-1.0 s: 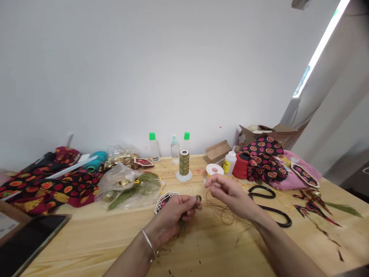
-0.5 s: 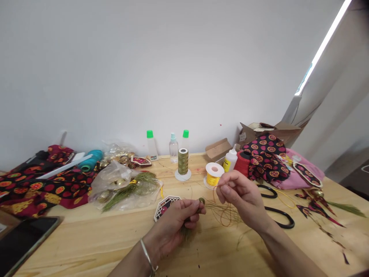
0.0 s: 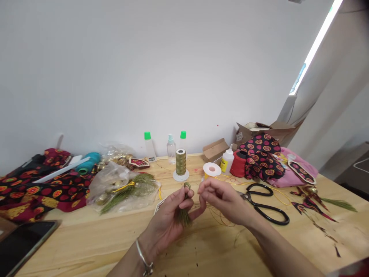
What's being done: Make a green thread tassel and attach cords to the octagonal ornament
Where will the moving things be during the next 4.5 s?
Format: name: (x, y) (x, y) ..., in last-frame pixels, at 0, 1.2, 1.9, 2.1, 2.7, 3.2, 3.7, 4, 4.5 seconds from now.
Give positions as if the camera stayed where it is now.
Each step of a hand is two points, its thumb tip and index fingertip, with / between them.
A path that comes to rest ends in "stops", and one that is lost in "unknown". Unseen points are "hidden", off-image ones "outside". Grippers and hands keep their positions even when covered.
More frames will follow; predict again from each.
green thread tassel: (185, 206) (180, 201) (180, 198) (178, 197) (186, 199) stops
length of thin yellow cord: (218, 215) (199, 204) (199, 204) (204, 206) (200, 197) stops
left hand: (185, 188)/(187, 192) (183, 184)/(188, 194) (183, 184)/(185, 188) (183, 183)/(185, 189) (190, 188)/(193, 198) stops
right hand: (202, 193)/(201, 195) (196, 188)/(190, 182) (192, 197)/(189, 204) (198, 190)/(195, 194) (199, 196)/(197, 200) (200, 192)/(198, 195) (199, 192)/(198, 198) (201, 189)/(200, 195) (201, 189)/(198, 195)

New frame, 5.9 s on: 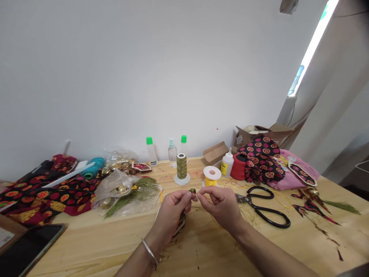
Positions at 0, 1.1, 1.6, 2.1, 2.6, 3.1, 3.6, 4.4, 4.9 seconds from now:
green thread tassel: (188, 202) (196, 200) (198, 200) (200, 203) (200, 206) (199, 202) (198, 201) (207, 214) (211, 221)
length of thin yellow cord: (200, 200) (212, 215) (215, 218) (212, 218) (212, 218) (212, 216) (212, 216) (226, 216) (228, 217)
left hand: (192, 193)/(196, 200) (197, 201)/(207, 200) (196, 202)/(203, 206) (198, 205)/(202, 211) (199, 207)/(205, 210) (198, 203)/(203, 209) (194, 204)/(201, 204) (202, 217)/(210, 218) (204, 221)/(213, 225)
right hand: (200, 194)/(197, 197) (197, 192)/(191, 199) (201, 185)/(193, 191) (201, 194)/(198, 196) (200, 201)/(197, 200) (201, 189)/(204, 198) (202, 201)/(197, 195) (209, 204)/(204, 204) (213, 215)/(209, 216)

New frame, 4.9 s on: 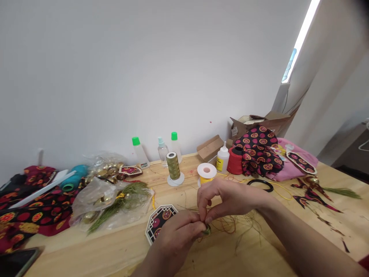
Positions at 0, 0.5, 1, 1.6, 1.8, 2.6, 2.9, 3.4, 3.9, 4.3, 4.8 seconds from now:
green thread tassel: (206, 229) (204, 226) (188, 205) (186, 203) (183, 201) (172, 198) (168, 201) (164, 198) (170, 204) (174, 208) (181, 212)
length of thin yellow cord: (225, 223) (226, 225) (215, 217) (202, 193) (201, 190) (197, 177) (196, 180) (205, 178) (195, 195) (186, 209) (189, 205)
left hand: (198, 230)/(208, 234) (199, 227)/(207, 232) (186, 209)/(193, 211) (188, 205)/(192, 208) (184, 202)/(188, 207) (173, 199)/(176, 206) (168, 201)/(173, 208) (163, 200)/(168, 206) unknown
right hand: (207, 225)/(203, 224) (207, 220)/(204, 222) (201, 181)/(204, 187) (211, 163)/(215, 169) (215, 160)/(219, 164) (217, 161)/(221, 163) (224, 163)/(228, 166) (248, 163)/(254, 166) (270, 181)/(263, 183) (178, 198)/(173, 219) (183, 200)/(193, 206)

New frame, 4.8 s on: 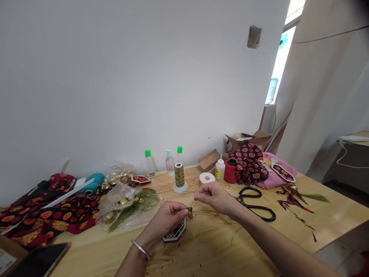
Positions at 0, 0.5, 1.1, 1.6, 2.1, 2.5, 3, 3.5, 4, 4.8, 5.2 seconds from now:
green thread tassel: (189, 209) (187, 207) (191, 205) (194, 214) (188, 216) (192, 221) (188, 219) (193, 213) (193, 214) (182, 223) (180, 226)
length of thin yellow cord: (196, 202) (196, 202) (195, 197) (200, 194) (201, 214) (205, 214) (205, 210) (211, 212) (209, 214) (205, 210) (204, 211)
left hand: (190, 209)/(191, 218) (187, 208)/(190, 214) (191, 206)/(196, 212) (188, 207)/(197, 207) (187, 205)/(191, 190) (191, 211)/(198, 204) (195, 208)/(199, 210) (190, 204)/(200, 197) (195, 200)/(199, 198) (189, 199)/(190, 201) (189, 200)/(193, 201)
right hand: (192, 197)/(199, 203) (195, 198)/(202, 205) (193, 193)/(200, 199) (199, 194)/(207, 201) (189, 197)/(196, 205) (187, 195)/(192, 204) (190, 195)/(194, 201) (191, 195)/(195, 203) (189, 197)/(190, 204) (194, 190)/(200, 199) (194, 196)/(198, 203)

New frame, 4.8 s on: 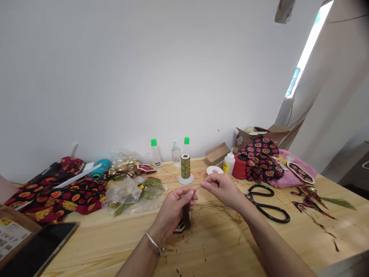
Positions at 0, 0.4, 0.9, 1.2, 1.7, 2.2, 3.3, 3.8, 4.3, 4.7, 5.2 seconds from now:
green thread tassel: (187, 215) (185, 218) (184, 221) (184, 222) (183, 222) (184, 222) (182, 225) (182, 227) (183, 229) (183, 233) (182, 232)
left hand: (195, 192)/(196, 194) (195, 193)/(199, 193) (199, 197)/(201, 199) (199, 198)/(200, 199) (196, 196)/(198, 199) (195, 197)/(196, 199) (195, 199)/(197, 199) (194, 200)/(196, 200) (194, 202)/(196, 205) (196, 209)/(198, 212) (194, 207)/(195, 210)
right hand: (201, 182)/(207, 192) (200, 189)/(205, 196) (203, 187)/(207, 192) (204, 186)/(212, 192) (202, 190)/(203, 194) (202, 192)/(203, 197) (201, 195)/(202, 199) (201, 195)/(202, 200) (201, 199)/(201, 203) (204, 202)/(205, 205) (207, 183)/(214, 192)

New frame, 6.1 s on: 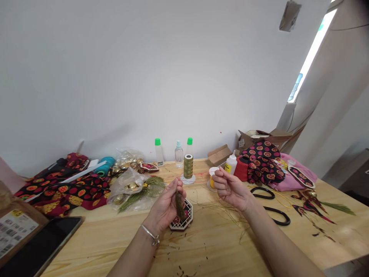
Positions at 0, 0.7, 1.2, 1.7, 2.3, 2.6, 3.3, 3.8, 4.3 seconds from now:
length of thin yellow cord: (205, 199) (211, 190) (211, 190) (194, 195) (193, 201) (200, 205) (208, 196) (197, 197) (199, 196)
left hand: (177, 182)/(178, 179) (182, 186)/(183, 185) (180, 184)/(181, 183) (183, 184)/(185, 183) (185, 185)/(188, 186) (179, 183)/(179, 181) (179, 184)/(179, 181) (184, 189)/(185, 188) (184, 190)/(183, 189)
right hand: (221, 168)/(222, 176) (235, 159)/(234, 163) (238, 159)/(235, 163) (195, 196)/(194, 195) (199, 202)/(192, 206) (211, 192)/(205, 196) (240, 168)/(238, 170) (193, 186)/(189, 190) (198, 185)/(199, 189)

